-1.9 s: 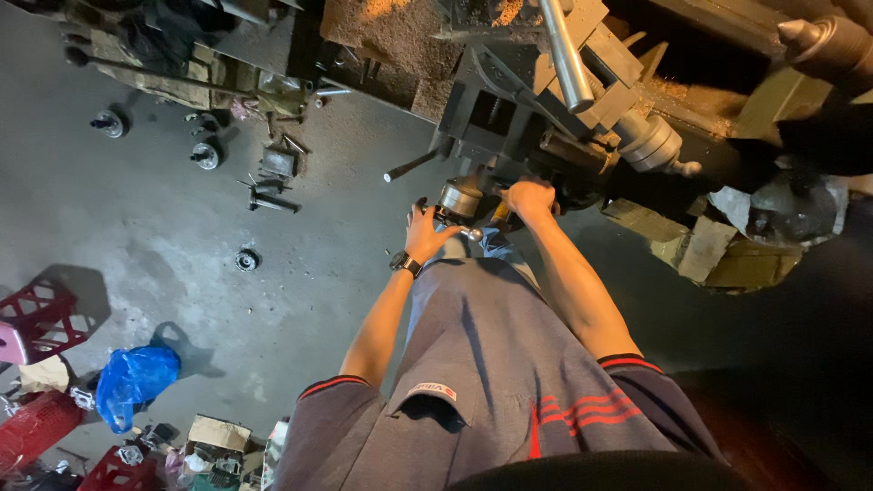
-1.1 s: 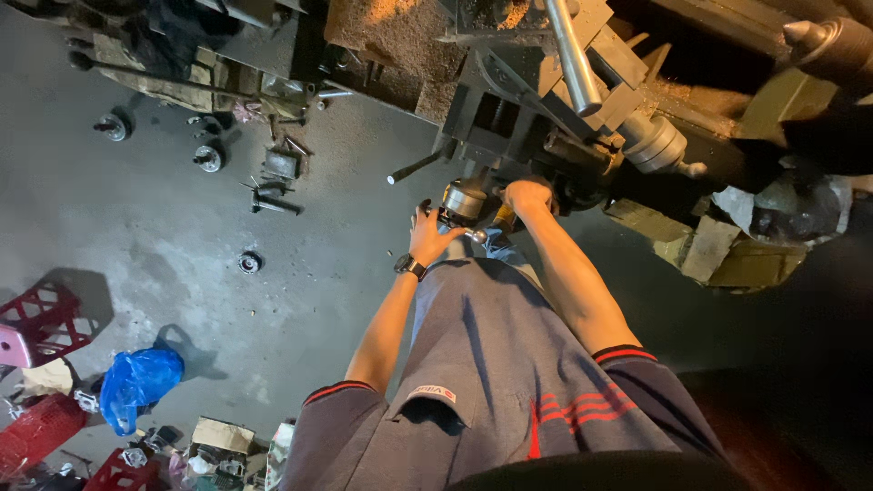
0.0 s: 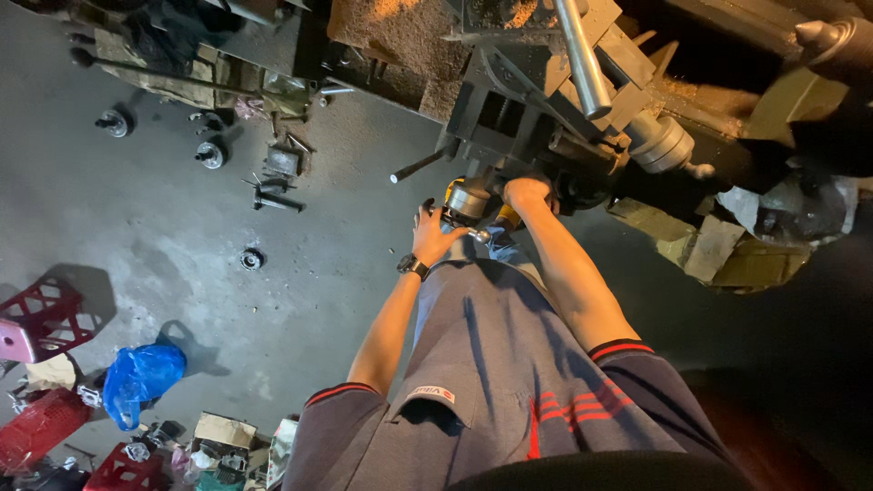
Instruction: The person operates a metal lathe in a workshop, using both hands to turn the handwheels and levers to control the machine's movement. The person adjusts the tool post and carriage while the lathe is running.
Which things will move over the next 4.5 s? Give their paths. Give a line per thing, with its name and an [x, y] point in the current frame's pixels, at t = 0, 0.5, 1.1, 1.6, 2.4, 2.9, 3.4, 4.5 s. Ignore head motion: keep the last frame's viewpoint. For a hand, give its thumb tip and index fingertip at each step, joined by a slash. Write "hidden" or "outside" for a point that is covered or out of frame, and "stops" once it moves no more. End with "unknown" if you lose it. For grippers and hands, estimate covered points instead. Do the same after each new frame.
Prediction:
large black handwheel: [521, 190] [528, 190] [531, 191] [534, 195] stops
left hand: [475, 233]/[450, 217] [474, 233]/[435, 208] [492, 230]/[449, 194] [538, 218]/[540, 195] [554, 208]/[545, 203] [553, 217]/[550, 204] [549, 204]/[541, 201] [546, 204]/[538, 202]
right hand: [514, 201]/[522, 209] [524, 195]/[541, 210] [562, 198]/[565, 198] [565, 199]/[568, 196] [577, 192]/[572, 198] [577, 187]/[567, 187] [585, 194]/[576, 196] [578, 193]/[568, 199]

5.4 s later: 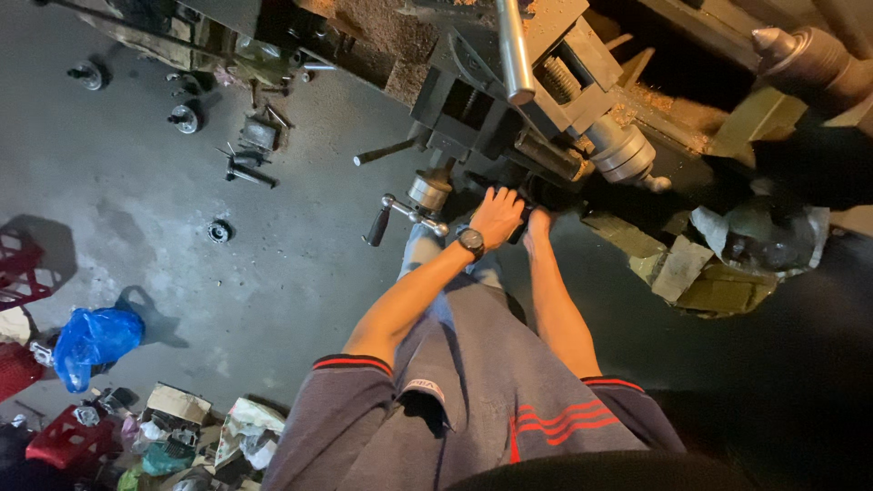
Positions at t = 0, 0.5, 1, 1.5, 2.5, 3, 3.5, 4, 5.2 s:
left hand: [529, 223]/[526, 203] [440, 207]/[434, 198] [419, 209]/[391, 192] [437, 225]/[392, 190] [455, 227]/[433, 203] [517, 201]/[504, 216] [515, 198]/[496, 208] [504, 197]/[491, 203] [513, 202]/[473, 192]
right hand: [538, 210]/[533, 219] [551, 205]/[532, 211] [548, 202]/[536, 200] [544, 202]/[535, 200] [523, 224]/[540, 221] [507, 213]/[524, 213] [506, 212]/[516, 222] stops

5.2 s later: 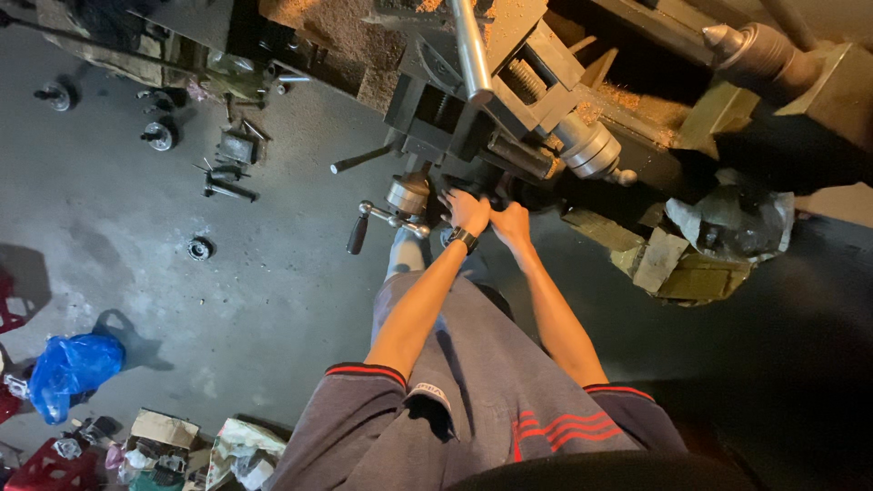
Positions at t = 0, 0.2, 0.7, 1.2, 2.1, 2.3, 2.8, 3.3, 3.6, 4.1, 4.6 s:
left hand: [487, 199]/[448, 192] [477, 193]/[453, 194] [455, 190]/[450, 200] [489, 199]/[452, 193] [464, 188]/[460, 194] [480, 197]/[445, 187] [479, 192]/[450, 190] [458, 191]/[454, 202] [456, 192]/[453, 200] [482, 209]/[465, 188] [425, 210]/[426, 203]
right hand: [475, 209]/[494, 220] [470, 208]/[493, 219] [483, 211]/[509, 209] [475, 209]/[491, 218] [484, 211]/[512, 211] [478, 212]/[504, 213] [472, 207]/[493, 218] [495, 217]/[520, 212] [486, 211]/[516, 208] [483, 215]/[509, 215] [470, 212]/[497, 215]

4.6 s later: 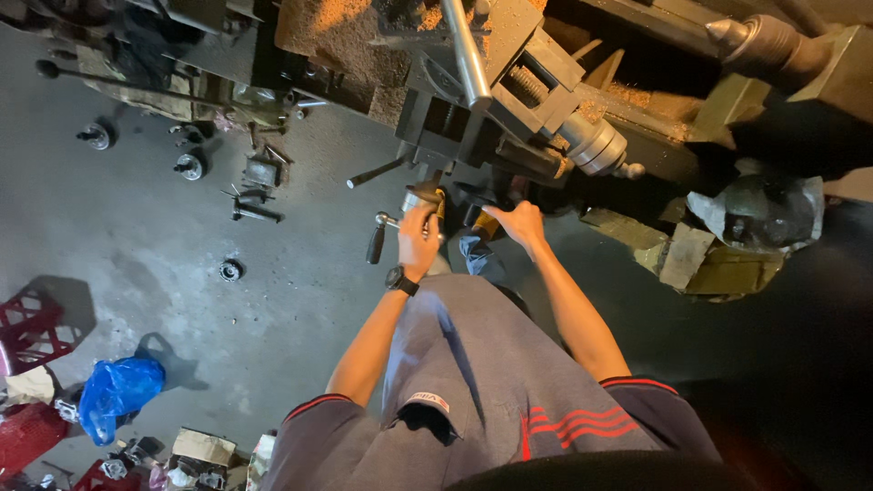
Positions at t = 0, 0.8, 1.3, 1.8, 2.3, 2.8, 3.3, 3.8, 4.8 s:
left hand: [437, 217]/[438, 210] [431, 241]/[400, 220] [432, 238]/[402, 218] [433, 238]/[397, 216] [431, 243]/[389, 214] [431, 240]/[389, 217] [473, 221]/[458, 197] [494, 216]/[485, 203] [513, 214]/[507, 211]
right hand: [482, 217]/[509, 217] [468, 208]/[499, 214] [468, 208]/[494, 217] [465, 205]/[493, 218] [462, 207]/[487, 222] [507, 200]/[518, 216] [524, 210]/[521, 216] [529, 208]/[520, 203] [519, 199]/[514, 206]

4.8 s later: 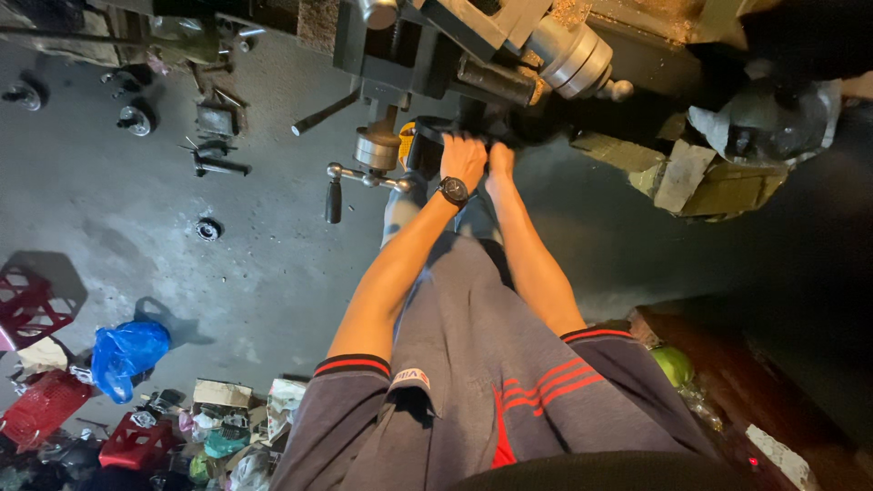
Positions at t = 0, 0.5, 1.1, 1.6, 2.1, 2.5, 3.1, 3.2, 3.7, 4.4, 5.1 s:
left hand: [486, 150]/[479, 147] [477, 156]/[465, 148] [473, 151]/[462, 146] [491, 154]/[479, 145] [478, 157]/[464, 149] [476, 155]/[459, 149] [489, 154]/[473, 143] [488, 150]/[475, 144] [478, 158]/[466, 152] [483, 155]/[468, 144] [482, 158]/[472, 145]
right hand: [493, 131]/[489, 139] [504, 129]/[491, 128] [505, 128]/[500, 127] [503, 140]/[503, 138] [498, 133]/[484, 139] [506, 130]/[497, 132] [499, 134]/[499, 136] [499, 133]/[496, 135] [507, 132]/[491, 133] [516, 142]/[504, 148] [508, 124]/[508, 131]

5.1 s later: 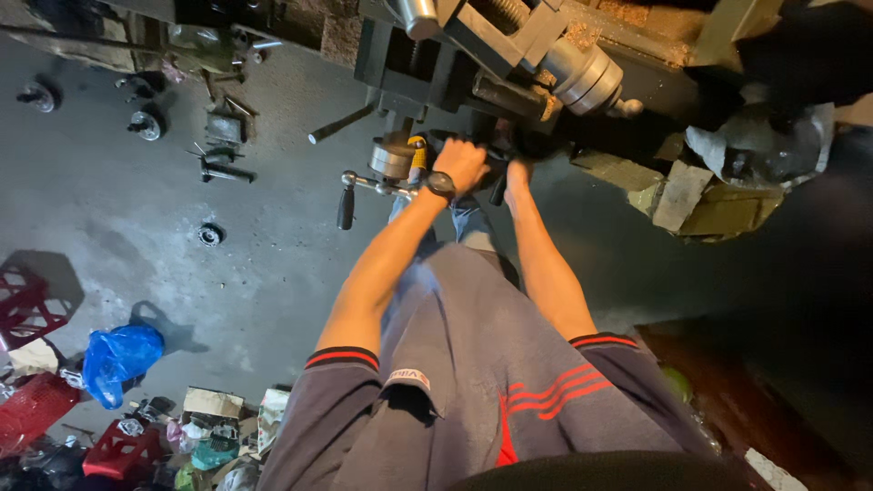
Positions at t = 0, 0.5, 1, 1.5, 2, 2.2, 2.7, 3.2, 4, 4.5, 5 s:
left hand: [492, 172]/[483, 159] [489, 169]/[472, 155] [497, 169]/[482, 151] [504, 173]/[489, 157] [506, 168]/[498, 157] [487, 170]/[482, 149] [402, 196]/[345, 171] [401, 197]/[348, 174] [484, 155]/[468, 172] [485, 146]/[458, 161] [470, 149]/[458, 159]
right hand: [517, 141]/[517, 148] [518, 145]/[507, 150] [507, 151]/[506, 154] [503, 144]/[496, 146] [512, 155]/[496, 150] [518, 154]/[500, 149] [515, 141]/[509, 149] [490, 171]/[507, 167] [474, 162]/[499, 160] [473, 166]/[489, 177] [493, 173]/[507, 167]

